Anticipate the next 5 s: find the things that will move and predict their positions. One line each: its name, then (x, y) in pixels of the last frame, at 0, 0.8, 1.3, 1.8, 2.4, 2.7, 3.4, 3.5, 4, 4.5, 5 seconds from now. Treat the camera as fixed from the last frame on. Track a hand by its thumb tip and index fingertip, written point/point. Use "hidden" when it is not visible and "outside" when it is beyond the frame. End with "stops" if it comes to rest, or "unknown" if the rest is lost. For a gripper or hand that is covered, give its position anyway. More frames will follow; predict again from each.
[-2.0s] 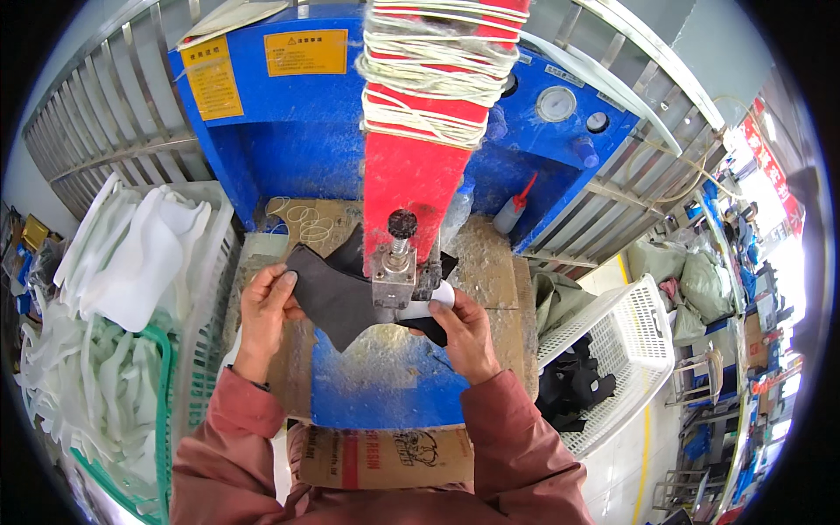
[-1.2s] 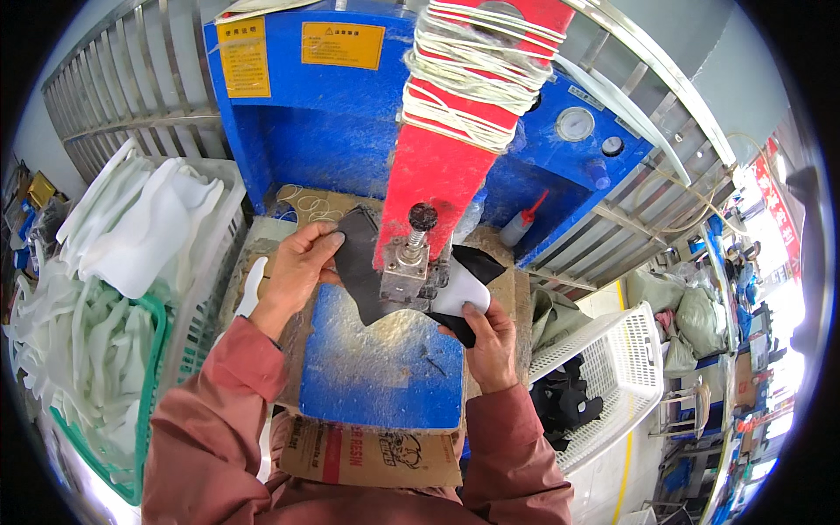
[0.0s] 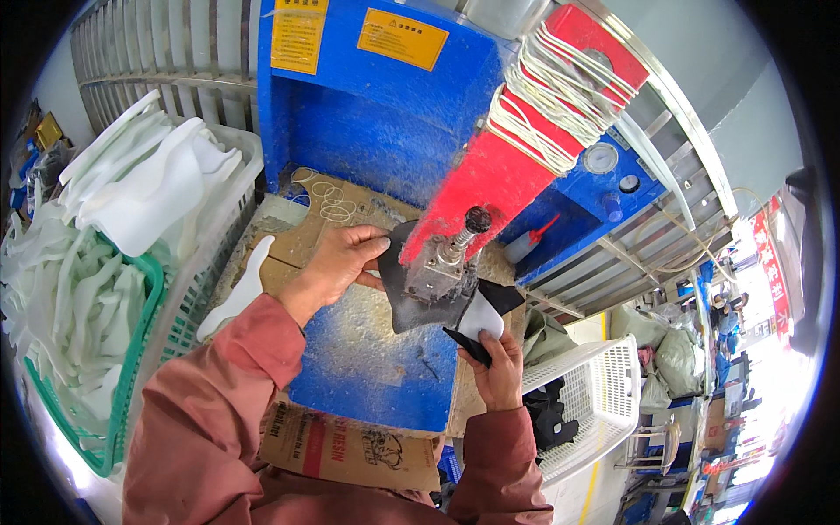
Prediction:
black shoe upper with white patch: (437, 306) (444, 337) (437, 353) (399, 353) (431, 398) stops
left hand: (386, 241)/(395, 244) (386, 295)/(402, 293) (377, 324)/(395, 314) (345, 323)/(362, 316) (372, 400)/(385, 391) (373, 410)/(385, 403) (381, 422)/(395, 419) (384, 423)/(398, 420) (404, 436)/(423, 433) (395, 444)/(415, 449) (379, 463)/(398, 473)
right hand: (486, 336)/(479, 325) (479, 375)/(475, 366) (476, 391)/(468, 378) (458, 394)/(449, 382) (466, 422)/(461, 410) (458, 426)/(454, 413) (457, 430)/(453, 420) (455, 430)/(450, 419) (442, 429)/(434, 418) (455, 426)/(449, 414) (459, 423)/(460, 418)

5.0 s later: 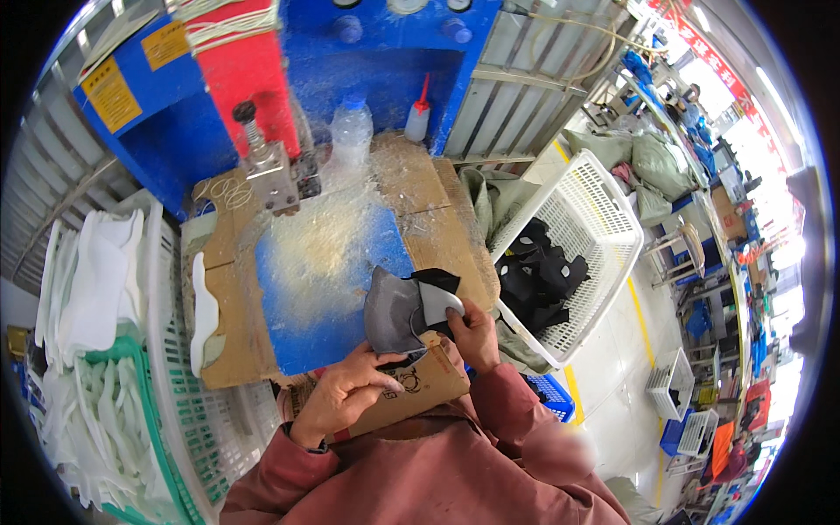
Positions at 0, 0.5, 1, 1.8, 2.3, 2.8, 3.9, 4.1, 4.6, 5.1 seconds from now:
black shoe upper with white patch: (408, 310) (496, 300) (550, 430) (525, 395) hidden hidden hidden hidden hidden hidden
black shoe upper with white patch: hidden (562, 273) (562, 273) (562, 273) (562, 273) (543, 268) (347, 344) (336, 316) (310, 381) (295, 354)
left hand: (376, 390)/(396, 391) (383, 446)/(404, 421) (408, 379)/(423, 359) (415, 371)/(422, 359) (406, 361)/(410, 346) (405, 350)/(409, 337) (321, 348)/(306, 318) (281, 366)/(229, 319) (309, 354)/(281, 310) (304, 343)/(296, 306)
right hand: (449, 314)/(449, 308) (547, 323)/(546, 316) (574, 442)/(572, 440) (543, 416)/(543, 415) (566, 287)/(584, 285) (551, 282)/(555, 275) (409, 329)/(394, 309) (391, 299)/(378, 290) (322, 306)/(300, 290) (323, 323)/(320, 279)

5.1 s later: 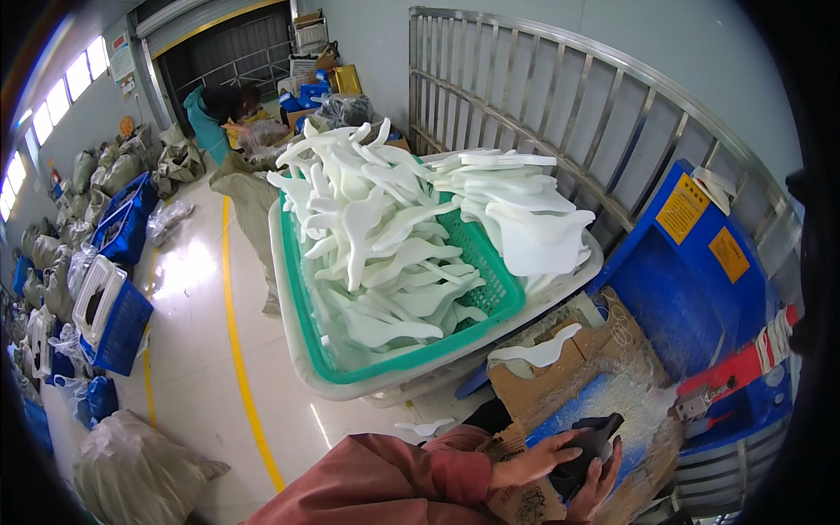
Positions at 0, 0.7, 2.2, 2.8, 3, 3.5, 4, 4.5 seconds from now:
black shoe upper with white patch: (584, 454) (581, 454) (636, 437) (653, 437) (654, 439) (657, 443) (663, 437) (669, 424)
left hand: (580, 452)/(593, 432) (559, 447)/(575, 430) (596, 420)/(605, 406) (606, 419)/(617, 404) (609, 421)/(620, 407) (612, 426)/(623, 413) (616, 422)/(628, 410) (631, 401)/(641, 391)
right hand: (601, 459)/(616, 439) (614, 473)/(615, 460) (657, 416)/(658, 404) (676, 422)/(674, 419) (678, 425)/(675, 422) (678, 432)/(675, 430) (684, 433)/(680, 430) (690, 426)/(689, 422)

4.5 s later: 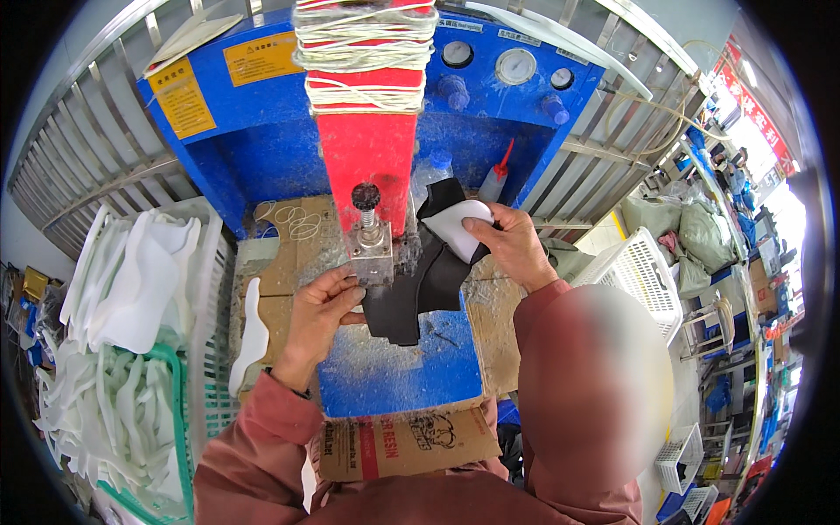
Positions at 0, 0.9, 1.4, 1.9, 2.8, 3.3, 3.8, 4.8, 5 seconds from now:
black shoe upper with white patch: (417, 273) (427, 250) (394, 286) (370, 313) (361, 295) (360, 281) (379, 274) (422, 278) (422, 279)
left hand: (356, 292)/(358, 269) (342, 257)/(347, 236) (339, 339)/(332, 305) (306, 327)/(301, 308) (286, 290)/(283, 268) (291, 264)/(288, 246) (307, 245)/(308, 226) (339, 233)/(344, 218) (339, 231)/(345, 217)
right hand: (467, 224)/(462, 219) (463, 210)/(458, 206) (442, 255)/(440, 253) (432, 301)/(428, 291) (426, 279)/(418, 272) (428, 270)/(419, 262) (450, 272)/(441, 259) (475, 270)/(467, 262) (474, 272)/(464, 265)

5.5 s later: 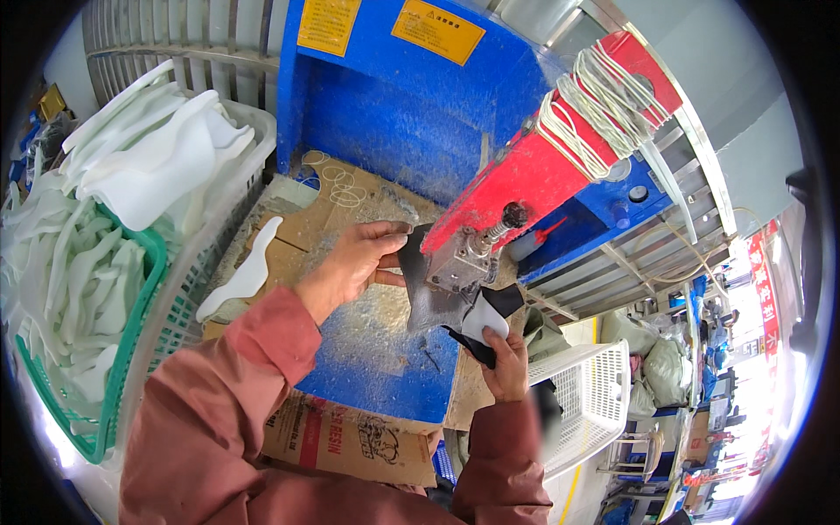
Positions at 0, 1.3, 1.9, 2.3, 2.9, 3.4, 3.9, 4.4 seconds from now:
black shoe upper with white patch: (446, 302) (446, 342) (427, 329) (435, 321) (486, 376) (449, 522) hidden hidden
black shoe upper with white patch: hidden hidden hidden hidden (537, 422) (537, 422) (537, 422) (535, 452)
left hand: (403, 236)/(412, 232) (398, 301)/(404, 282) (378, 280)/(383, 260) (394, 260)/(398, 241) (302, 267)/(327, 243) (401, 367)/(413, 348) (415, 390)/(422, 373) (463, 437)/(473, 418)
right hand: (489, 332)/(482, 322) (476, 376)/(471, 363) (474, 361)/(465, 350) (481, 357)/(473, 346) (519, 430)/(517, 423) outside (497, 448)/(504, 444) (535, 470)/(553, 458)

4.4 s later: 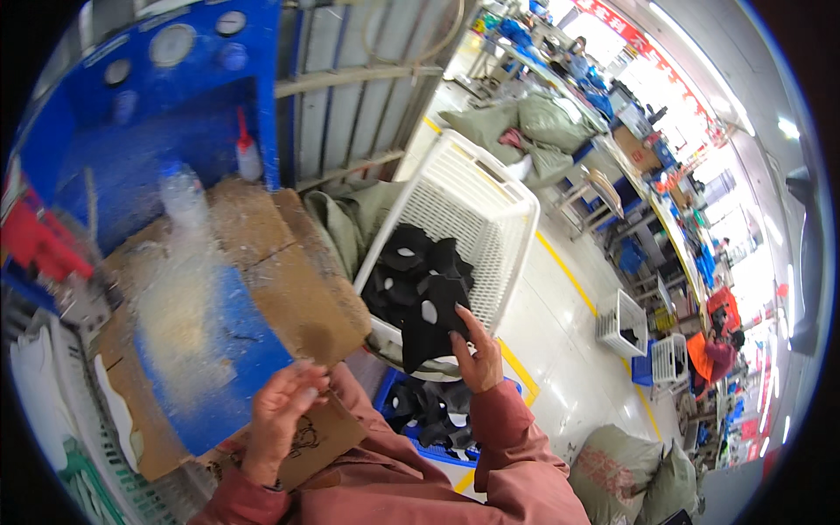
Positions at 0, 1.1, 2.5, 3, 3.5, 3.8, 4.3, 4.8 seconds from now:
black shoe upper with white patch: (434, 319) (244, 422) (194, 347) (184, 346) (192, 321) (192, 311) (204, 311) (201, 305)
left hand: (308, 390)/(307, 361) (232, 450)/(179, 376) (171, 410)/(170, 395) (159, 411)/(157, 387) (162, 389)/(161, 365) (164, 379)/(161, 353) (172, 381)/(172, 353) (167, 375)/(169, 350)
right hand: (452, 336)/(459, 309) (249, 394)/(224, 398) (182, 277)/(188, 277) (167, 271)/(173, 260) (176, 244)/(183, 243) (180, 233)/(186, 238) (197, 238)/(204, 244) (199, 233)/(204, 240)

